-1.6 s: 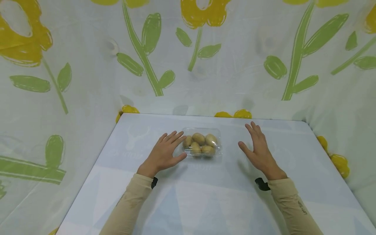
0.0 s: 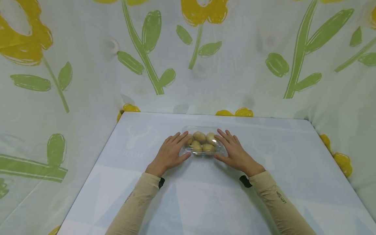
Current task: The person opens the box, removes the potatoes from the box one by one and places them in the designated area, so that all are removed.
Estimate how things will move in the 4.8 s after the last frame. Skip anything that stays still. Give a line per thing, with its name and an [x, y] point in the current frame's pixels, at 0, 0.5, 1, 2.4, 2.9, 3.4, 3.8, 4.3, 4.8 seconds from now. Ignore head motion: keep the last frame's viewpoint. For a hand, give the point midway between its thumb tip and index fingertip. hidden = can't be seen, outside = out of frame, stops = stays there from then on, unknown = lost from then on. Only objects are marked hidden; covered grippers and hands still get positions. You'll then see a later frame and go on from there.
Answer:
left hand: [189, 146] [190, 146] [190, 146] [189, 145] [189, 144] [188, 143] [184, 140] [182, 133] [181, 125]
right hand: [214, 146] [212, 148] [211, 149] [210, 149] [211, 147] [212, 148] [214, 145] [221, 138] [224, 129]

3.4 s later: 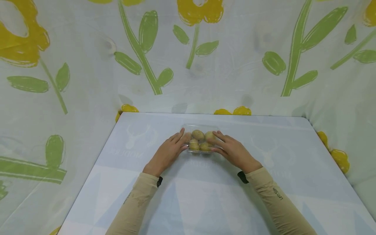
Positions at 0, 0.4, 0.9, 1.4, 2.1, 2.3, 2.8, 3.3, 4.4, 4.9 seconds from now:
clear plastic clamshell box: [200, 140] [199, 139] [200, 138] [200, 137] [200, 133] stops
left hand: [186, 142] [182, 140] [181, 133] [179, 125] [181, 109] [180, 105] [181, 111] [182, 119] [180, 119] [177, 122]
right hand: [211, 146] [212, 144] [219, 136] [222, 128] [222, 113] [221, 110] [220, 108] [220, 116] [221, 125] [227, 126]

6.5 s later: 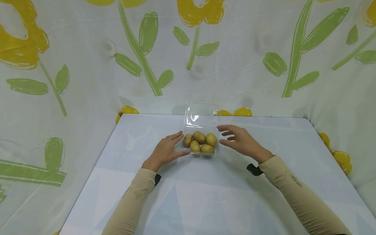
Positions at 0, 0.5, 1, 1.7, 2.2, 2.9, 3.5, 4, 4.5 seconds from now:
small yellow potato: [207, 149] [207, 149] [207, 149] [207, 149] [206, 149] [206, 149] [207, 147] [208, 145] [212, 142]
right hand: [218, 136] [208, 140] [205, 145] [202, 151] [203, 152] [203, 151] [204, 148] [206, 147] [211, 144]

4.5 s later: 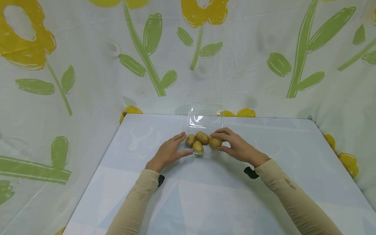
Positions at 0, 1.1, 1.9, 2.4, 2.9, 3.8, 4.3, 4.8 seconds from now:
small yellow potato: [215, 142] [234, 128] [236, 127] [235, 131] [236, 133] stops
right hand: [214, 144] [232, 129] [236, 128] [234, 132] [235, 133] [235, 134] [235, 134] [235, 131]

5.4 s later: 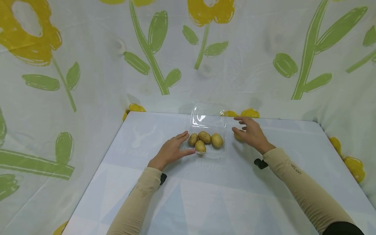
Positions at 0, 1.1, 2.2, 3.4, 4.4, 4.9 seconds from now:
small yellow potato: [200, 147] [200, 147] [200, 147] [200, 146] [200, 142] [202, 140]
right hand: [233, 125] [210, 133] [199, 144] [197, 145] [197, 142] [199, 138]

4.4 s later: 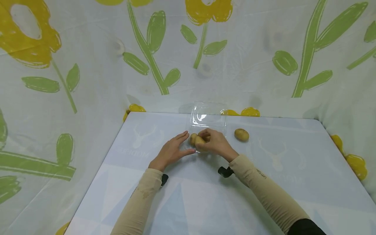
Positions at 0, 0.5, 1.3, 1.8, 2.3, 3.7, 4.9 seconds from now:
small yellow potato: [200, 142] [202, 139] [210, 138] [221, 136] [235, 133] [257, 131] [259, 138]
right hand: [197, 141] [198, 137] [206, 139] [218, 138] [234, 132] [256, 129] [257, 137]

